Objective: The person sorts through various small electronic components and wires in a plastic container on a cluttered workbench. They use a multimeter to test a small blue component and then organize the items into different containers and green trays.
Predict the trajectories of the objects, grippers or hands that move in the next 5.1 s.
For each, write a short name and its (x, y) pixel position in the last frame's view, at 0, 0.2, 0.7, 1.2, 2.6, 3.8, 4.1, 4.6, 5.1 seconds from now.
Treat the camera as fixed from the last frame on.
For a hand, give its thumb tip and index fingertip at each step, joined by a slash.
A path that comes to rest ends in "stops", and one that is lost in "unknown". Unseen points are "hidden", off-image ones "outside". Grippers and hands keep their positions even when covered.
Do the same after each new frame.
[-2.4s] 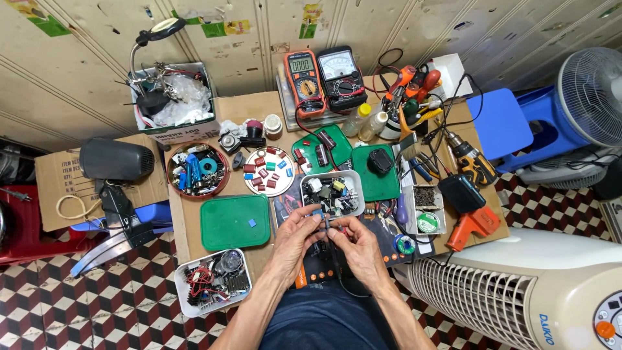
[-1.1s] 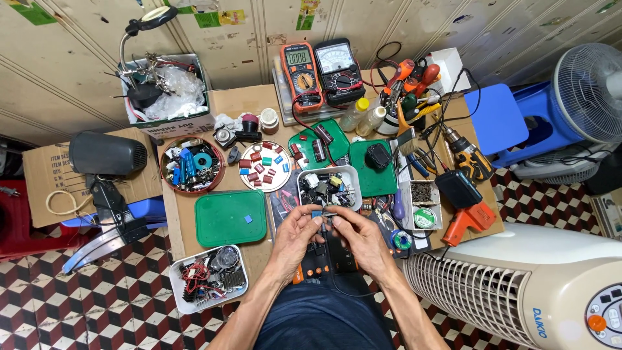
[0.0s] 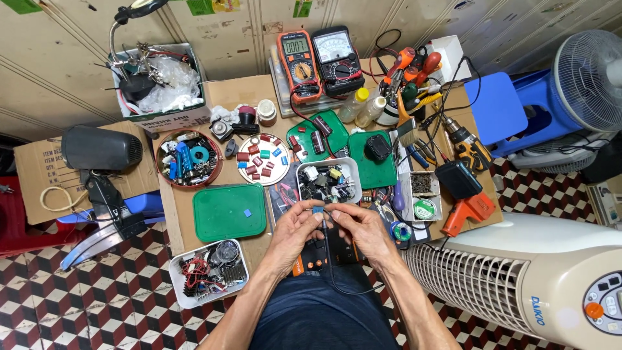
red multimeter probe: (353, 245) (353, 246) hidden hidden hidden (338, 231) stops

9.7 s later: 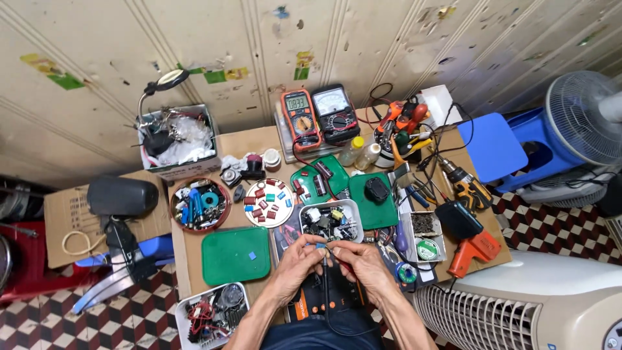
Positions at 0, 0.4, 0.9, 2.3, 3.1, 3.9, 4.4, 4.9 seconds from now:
small blue capacitor: (321, 246) (316, 243) (293, 225) (283, 225) (278, 198) stops
small blue capacitor: (252, 256) (252, 256) (252, 256) (252, 256) (252, 256) (252, 256) (282, 249) (291, 246)
black multimeter probe: (326, 277) (323, 274) (333, 267) (337, 266) (341, 270) (308, 283) (307, 275) (304, 274)
red multimeter probe: (346, 266) (342, 264) (341, 287) (345, 287) (347, 286) (324, 303) stops
left hand: (323, 251)/(325, 243) (319, 248)/(321, 241) (288, 226)/(295, 218) (279, 219)/(286, 219) (278, 219)/(276, 213) (255, 262)/(247, 251) (279, 253)/(277, 248) (285, 248)/(286, 241)
right hand: (336, 251)/(328, 249) (332, 251)/(324, 248) (326, 270)/(321, 270) (333, 275)/(326, 278) (335, 275)/(330, 279) (310, 291)/(307, 296) (308, 283)/(304, 283) (306, 285)/(302, 282)

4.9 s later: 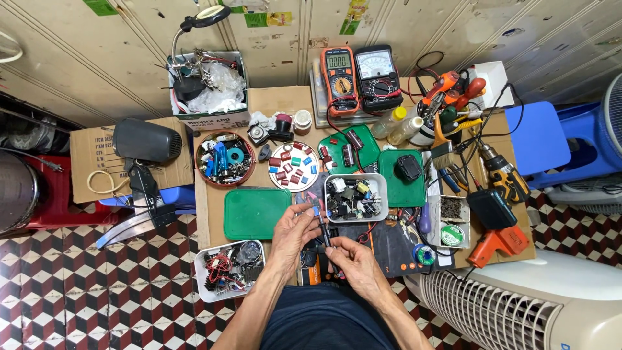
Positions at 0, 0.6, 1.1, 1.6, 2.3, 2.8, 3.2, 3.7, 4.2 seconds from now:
small blue capacitor: (316, 210) (318, 212) (318, 215) (332, 221) (334, 220) (337, 222) stops
red multimeter probe: (340, 270) (345, 272) (368, 296) (352, 249) stops
left hand: (311, 211)/(311, 205) (322, 218)/(319, 204) (323, 220)/(322, 209) (335, 225)/(336, 213) (337, 225)/(338, 214) (339, 227)/(341, 217) stops
right hand: (328, 251)/(323, 247) (334, 248)/(329, 247) (358, 273)/(348, 271) (346, 228)/(339, 219) (348, 227)/(343, 219) (349, 228)/(342, 221) stops

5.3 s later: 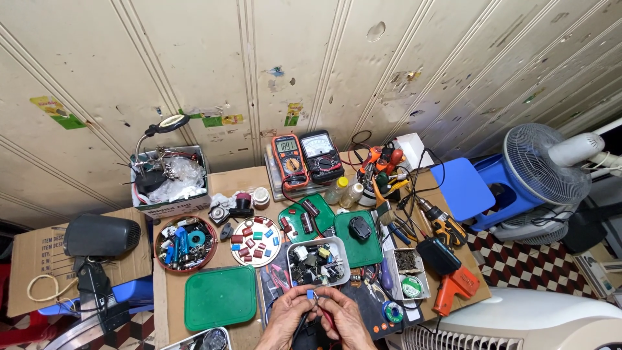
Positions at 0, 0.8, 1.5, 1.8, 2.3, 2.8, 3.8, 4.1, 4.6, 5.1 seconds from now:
small blue capacitor: (311, 295) (310, 296) (310, 297) (309, 297) (302, 274) (297, 256) (287, 224) stops
black multimeter probe: (301, 324) (301, 325) (300, 325) (300, 326) (304, 304) hidden hidden hidden hidden hidden
red multimeter probe: (328, 318) (328, 319) (328, 320) (327, 318) (321, 314) (343, 313) (368, 303) (368, 303) hidden hidden
large dark cylindrical capacitor: (310, 207) (310, 207) (310, 207) (310, 207) (310, 207) (310, 207) (308, 214) (330, 221) (347, 264) hidden
large dark cylindrical capacitor: (306, 223) (306, 223) (306, 223) (306, 223) (306, 223) (306, 223) (306, 223) (307, 226) (308, 235) (328, 283)
left hand: (313, 302)/(314, 290) (311, 301)/(313, 291) (311, 302)/(312, 292) (311, 303)/(314, 292) (302, 276)/(307, 272) (295, 230)/(297, 231) (306, 254)/(302, 245) (311, 233)/(301, 224) (313, 242)/(302, 242) (289, 240)/(286, 235)
right hand: (321, 299)/(316, 294) (321, 300)/(315, 294) (321, 301)/(315, 295) (320, 300)/(314, 295) (320, 294)/(311, 294) (338, 315)/(331, 322) (315, 222)/(319, 217) (330, 234)/(338, 236) (342, 270)/(351, 268) (351, 287)/(352, 280)

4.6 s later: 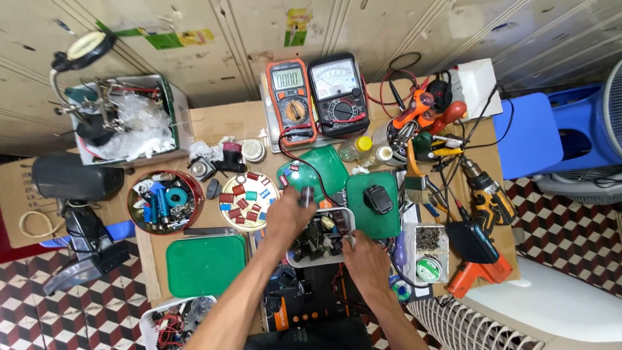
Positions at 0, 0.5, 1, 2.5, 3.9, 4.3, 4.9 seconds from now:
small blue capacitor: (294, 175) (294, 175) (294, 175) (287, 185) (348, 248) hidden hidden
white plastic tub of dark components: (321, 237) (320, 241) (321, 245) (322, 250) (319, 263) (321, 271) (321, 271)
green plastic lid: (313, 174) (313, 174) (313, 174) (289, 195) (366, 280) (377, 286) (365, 272)
large dark cylindrical capacitor: (307, 197) (328, 248) hidden (331, 256) hidden hidden hidden
left hand: (313, 204)/(301, 201) (283, 203)/(279, 195) (270, 228)/(268, 221) (267, 221)/(256, 207) (304, 276)/(296, 258) (285, 271)/(284, 251) (263, 317)/(254, 295)
right hand: (345, 241)/(356, 237) (354, 255)/(356, 244) (337, 233)/(340, 220) (324, 196)/(322, 177) (388, 291)/(396, 279) (386, 296)/(401, 275) (362, 290)/(371, 265)

